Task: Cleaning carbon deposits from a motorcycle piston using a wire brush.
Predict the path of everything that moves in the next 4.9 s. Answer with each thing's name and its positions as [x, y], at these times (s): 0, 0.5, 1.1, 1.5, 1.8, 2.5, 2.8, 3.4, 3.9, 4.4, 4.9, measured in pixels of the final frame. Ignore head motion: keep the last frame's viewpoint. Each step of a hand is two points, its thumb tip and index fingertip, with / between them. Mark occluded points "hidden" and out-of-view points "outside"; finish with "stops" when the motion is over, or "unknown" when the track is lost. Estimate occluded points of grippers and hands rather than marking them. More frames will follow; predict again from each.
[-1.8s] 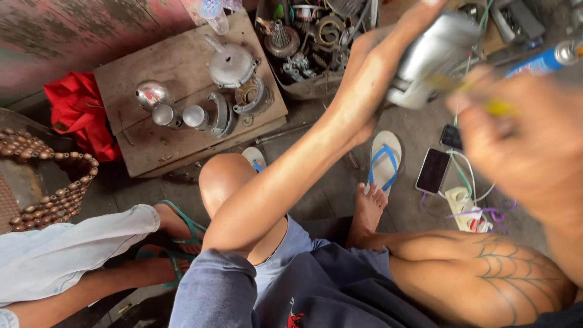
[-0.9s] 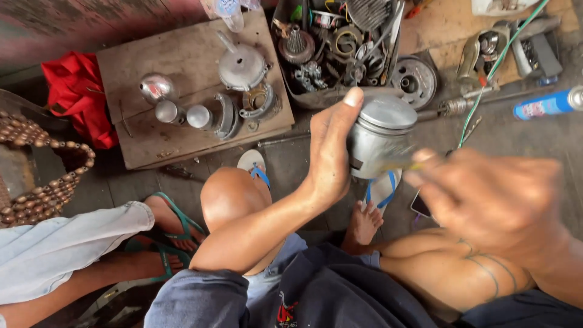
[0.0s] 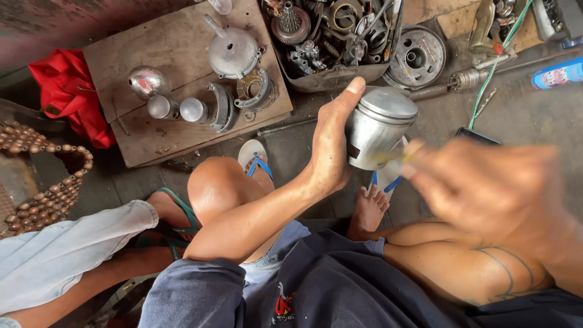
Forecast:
silver motorcycle piston: [380, 128] [391, 134] [394, 133] [399, 130] [400, 129] [394, 119] [395, 124] [386, 126] [386, 128] [385, 125] [387, 129]
yellow-handled wire brush: [408, 159] [419, 165] [430, 159] [439, 162] [454, 146] [439, 143] [407, 173] [411, 164] [411, 173] [433, 144] [411, 164]
left hand: [358, 82]/[386, 105] [392, 98]/[412, 122] [393, 99]/[411, 96] [396, 82]/[417, 113] [420, 113]/[420, 116] [401, 86]/[417, 107] [407, 101]/[415, 117] [391, 92]/[411, 113] [404, 110]/[403, 83] [402, 105]/[406, 111] [398, 100]/[409, 112]
right hand: [404, 162]/[433, 174] [417, 170]/[430, 167] [430, 164]/[434, 153] [435, 166]/[446, 156] [450, 149]/[460, 142] [435, 149]/[449, 136] [410, 180]/[416, 168] [411, 171]/[425, 166] [412, 184]/[416, 168] [433, 147]/[446, 132] [415, 169]/[416, 154]

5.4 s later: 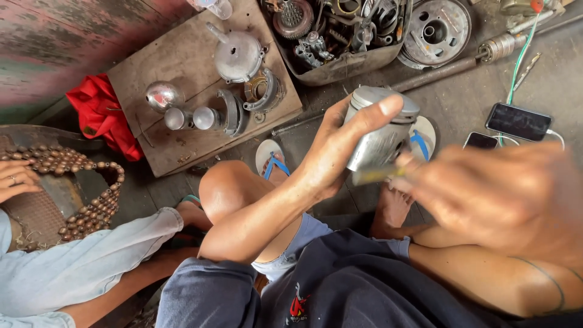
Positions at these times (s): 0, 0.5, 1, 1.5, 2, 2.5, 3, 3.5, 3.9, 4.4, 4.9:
silver motorcycle piston: [381, 130] [374, 122] [332, 116] [333, 112] [340, 116] [339, 110] [336, 114] [337, 115] [331, 137] [358, 112] [368, 118]
yellow-handled wire brush: [400, 171] [436, 133] [431, 141] [423, 156] [429, 147] [412, 159] [430, 137] [432, 137] [429, 146] [440, 148] [424, 168]
left hand: [392, 106]/[402, 107] [377, 86]/[407, 100] [326, 107]/[337, 92] [327, 109]/[334, 84] [336, 117]/[340, 85] [325, 106]/[319, 80] [322, 114]/[338, 82] [319, 120]/[336, 79] [302, 157]/[341, 100] [308, 70]/[395, 82] [373, 96]/[393, 90]
right hand: [406, 185]/[407, 171] [439, 143]/[445, 131] [419, 144]/[428, 138] [411, 161]/[417, 151] [414, 153]/[423, 146] [406, 171]/[407, 156] [416, 144]/[428, 144] [417, 142]/[432, 145] [418, 153]/[438, 154] [438, 157]/[444, 133] [429, 185]/[420, 177]

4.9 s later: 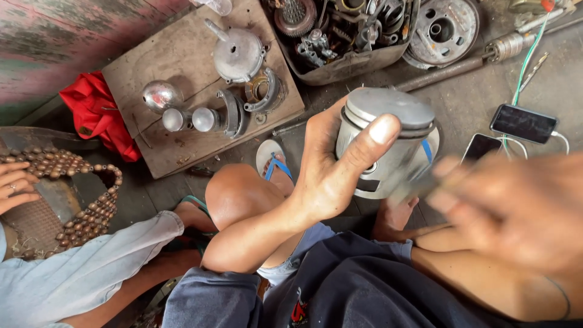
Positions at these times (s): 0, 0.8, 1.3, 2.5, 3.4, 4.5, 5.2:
silver motorcycle piston: [383, 142] [394, 147] [394, 148] [404, 134] [394, 141] [393, 139] [405, 149]
yellow-handled wire brush: [435, 182] [431, 192] [436, 183] [447, 175] [460, 177] [445, 181] [505, 177]
left hand: [390, 124]/[409, 111] [405, 132]/[413, 120] [395, 124]/[416, 118] [414, 117]/[418, 109] [413, 132]/[422, 120] [401, 115]/[422, 116] [417, 132]/[429, 134]
right hand: [440, 201]/[430, 191] [441, 195]/[432, 183] [436, 184]/[445, 168] [442, 176]/[455, 157] [466, 190]/[473, 160] [444, 183]/[446, 173] [504, 188]/[487, 161]

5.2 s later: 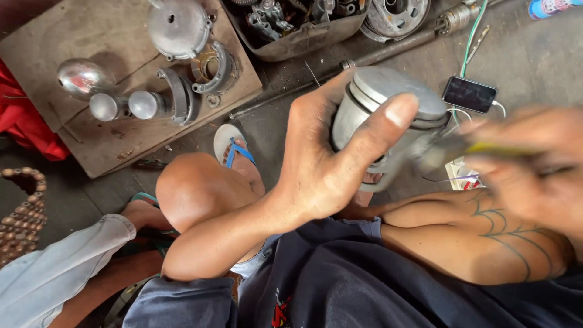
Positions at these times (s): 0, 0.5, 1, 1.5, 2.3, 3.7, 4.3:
silver motorcycle piston: [387, 126] [405, 126] [399, 111] [385, 122] [364, 124] [363, 134] [359, 138]
yellow-handled wire brush: [474, 148] [485, 171] [451, 192] [439, 155] [425, 172] [446, 138] [452, 126]
left hand: [404, 104]/[411, 106] [417, 104]/[429, 101] [422, 91]/[422, 98] [399, 97]/[391, 112] [369, 92]/[391, 93] [334, 96]/[380, 105] [333, 88]/[396, 105]
right hand: [473, 160]/[455, 132] [491, 184]/[480, 140] [509, 155]/[507, 134] [458, 181]/[431, 159] [415, 181]/[427, 165] [441, 140]/[455, 132] [441, 131]/[457, 124]

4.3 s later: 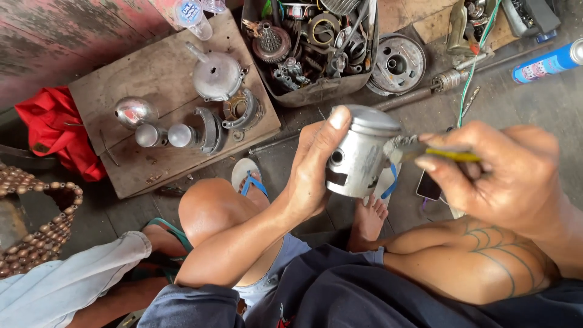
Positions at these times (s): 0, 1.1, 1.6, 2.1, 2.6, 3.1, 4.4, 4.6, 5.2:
silver motorcycle piston: [361, 151] [344, 144] [355, 143] [361, 139] [357, 154] [354, 148] [360, 150] [356, 160] [361, 156]
yellow-handled wire brush: [433, 151] [421, 167] [432, 160] [433, 160] [414, 183] [416, 166] [450, 157] [432, 170] [416, 199]
left hand: [342, 113]/[387, 131] [304, 107]/[366, 107] [325, 109]/[379, 109] [330, 101]/[379, 109] [325, 118]/[378, 129] [325, 115]/[368, 138] [348, 104]/[379, 153] [344, 115]/[369, 138] [374, 129]/[385, 129]
right hand: [424, 155]/[436, 149] [414, 177]/[425, 163] [425, 168]/[439, 157] [424, 164]/[440, 161] [409, 195]/[416, 172] [408, 173]/[420, 169] [463, 155]/[439, 178] [443, 165]/[438, 168] [402, 214]/[415, 192]

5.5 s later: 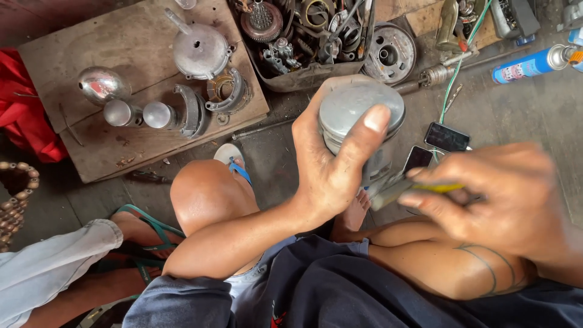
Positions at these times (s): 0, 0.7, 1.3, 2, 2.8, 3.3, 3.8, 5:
silver motorcycle piston: [362, 128] [361, 132] [360, 142] [353, 131] [377, 162] [387, 162] [389, 164] [383, 164]
yellow-handled wire brush: [416, 187] [432, 174] [397, 206] [458, 182] [449, 173] [443, 180] [421, 204] [440, 181]
left hand: [377, 111]/[377, 93] [369, 129]/[371, 95] [369, 137]/[376, 106] [340, 106]/[375, 83] [385, 121]/[382, 152] [387, 107]/[396, 155] [393, 113]/[398, 153] [386, 117]/[393, 163]
right hand: [402, 197]/[419, 186] [414, 182]/[429, 169] [387, 216]/[400, 197] [447, 188]/[454, 168] [435, 184]/[451, 169] [431, 186]/[445, 173] [410, 216]/[425, 200] [424, 182]/[433, 173]

